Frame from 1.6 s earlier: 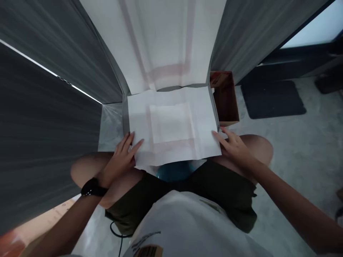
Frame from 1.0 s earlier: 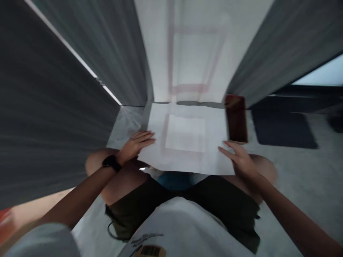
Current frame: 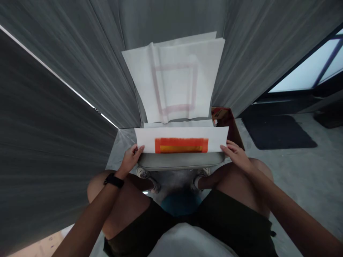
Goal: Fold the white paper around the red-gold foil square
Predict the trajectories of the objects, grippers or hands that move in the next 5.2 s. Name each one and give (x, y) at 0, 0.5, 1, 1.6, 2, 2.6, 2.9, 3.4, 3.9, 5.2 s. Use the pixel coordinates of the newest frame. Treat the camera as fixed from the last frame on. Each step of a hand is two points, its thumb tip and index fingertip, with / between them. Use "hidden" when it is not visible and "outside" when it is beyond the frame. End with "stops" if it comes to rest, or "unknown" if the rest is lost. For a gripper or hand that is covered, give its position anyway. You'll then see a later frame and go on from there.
left hand: (144, 147)/(139, 154) (142, 141)/(141, 145) (141, 145)/(142, 147) (141, 142)/(140, 146) (142, 143)/(140, 146) (145, 140)/(141, 138) (191, 148)/(192, 139) (194, 153)/(196, 144) (187, 150)/(187, 141) (160, 141)/(163, 134)
right hand: (221, 147)/(221, 153) (219, 136)/(219, 141) unknown

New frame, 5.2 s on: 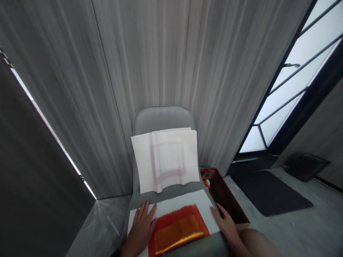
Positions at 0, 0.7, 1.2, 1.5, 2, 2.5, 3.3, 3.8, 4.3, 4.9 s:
white paper sheet with red-gold foil square: (175, 225) (170, 227) (172, 234) (171, 228) (165, 219) (169, 212) (169, 210) stops
left hand: (152, 220)/(155, 207) (192, 209)/(188, 196) (189, 208)/(184, 200) (186, 197)/(182, 197) (178, 190)/(175, 192) (182, 188)/(177, 189) (181, 187)/(177, 190) (181, 187)/(178, 189) (181, 186)/(179, 187) (181, 187)/(180, 186)
right hand: (213, 207)/(214, 205) (210, 206)/(212, 205) (207, 210)/(210, 213) (202, 201)/(204, 208) (191, 184)/(192, 189) (194, 181)/(196, 188) stops

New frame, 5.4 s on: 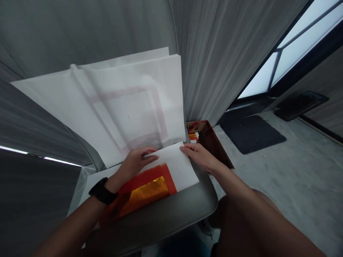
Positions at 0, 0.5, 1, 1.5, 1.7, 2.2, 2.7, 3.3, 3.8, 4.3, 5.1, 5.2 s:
left hand: (158, 156)/(158, 154) (158, 155)/(158, 154) (157, 154)/(156, 156) (189, 188)/(192, 173) (198, 206)/(197, 185) (195, 205)/(195, 185) (193, 202)/(195, 184) (193, 201)/(195, 183) (194, 201)/(197, 188) (194, 202)/(196, 185) stops
right hand: (178, 147)/(180, 155) (178, 147)/(181, 155) (178, 148)/(180, 156) (181, 151)/(182, 158) (182, 152)/(186, 160) (184, 153)/(185, 157) (183, 154)/(184, 155) (183, 152)/(185, 155) stops

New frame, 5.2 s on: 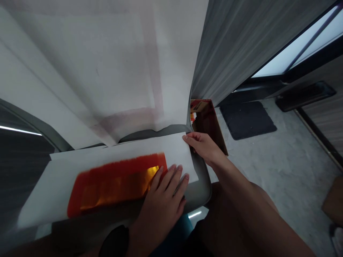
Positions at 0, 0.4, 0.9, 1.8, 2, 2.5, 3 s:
white paper sheet with red-gold foil square: (115, 178) (116, 178) (116, 179) (130, 170) (134, 178) (124, 177) (134, 176)
left hand: (186, 196)/(190, 176) (185, 196)/(189, 177) (186, 200)/(188, 176) (173, 200)/(177, 179) (71, 186)/(85, 169) (44, 186)/(48, 176) (49, 185)/(54, 186)
right hand: (181, 135)/(183, 142) (181, 136)/(185, 142) (182, 136)/(184, 143) (181, 138)/(181, 138) (180, 138)/(182, 140) (173, 141)/(181, 142) (179, 138)/(182, 140)

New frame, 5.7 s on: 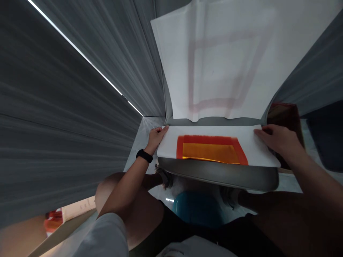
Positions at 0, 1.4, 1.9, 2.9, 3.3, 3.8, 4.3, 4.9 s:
white paper sheet with red-gold foil square: (212, 146) (204, 144) (207, 145) (208, 146) (206, 146) (206, 146) (207, 146) (203, 146)
left hand: (170, 125)/(162, 135) (169, 126)/(162, 135) (167, 125)/(163, 131) (165, 155)/(162, 159) (163, 154)/(160, 160) (163, 153)/(159, 160) (163, 151)/(159, 152) (165, 133)/(163, 140)
right hand: (255, 132)/(259, 132) (188, 164)/(188, 151) (188, 164)/(189, 152) (189, 164)/(189, 152) (189, 164)/(187, 153) (187, 165)/(187, 152) (187, 166)/(187, 152) (188, 166)/(185, 153)

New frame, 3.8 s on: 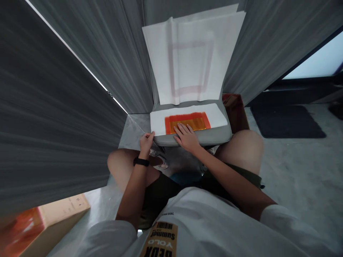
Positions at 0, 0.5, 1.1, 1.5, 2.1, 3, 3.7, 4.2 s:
white paper sheet with red-gold foil square: (186, 120) (187, 120) (184, 119) (184, 117) (184, 118) (185, 116) (191, 119) (193, 119)
left hand: (155, 130)/(152, 138) (154, 129)/(151, 132) (154, 114)/(153, 121) (154, 113)/(155, 119) (153, 114)/(155, 119) (154, 117)/(155, 119) (160, 111)/(159, 108) (161, 114)/(158, 112)
right hand: (174, 136)/(174, 127) (175, 137)/(174, 128) (175, 137)/(172, 125) (176, 137)/(173, 124) (177, 137)/(173, 125) (176, 136)/(174, 124) (176, 136)/(179, 127) (179, 136)/(182, 125)

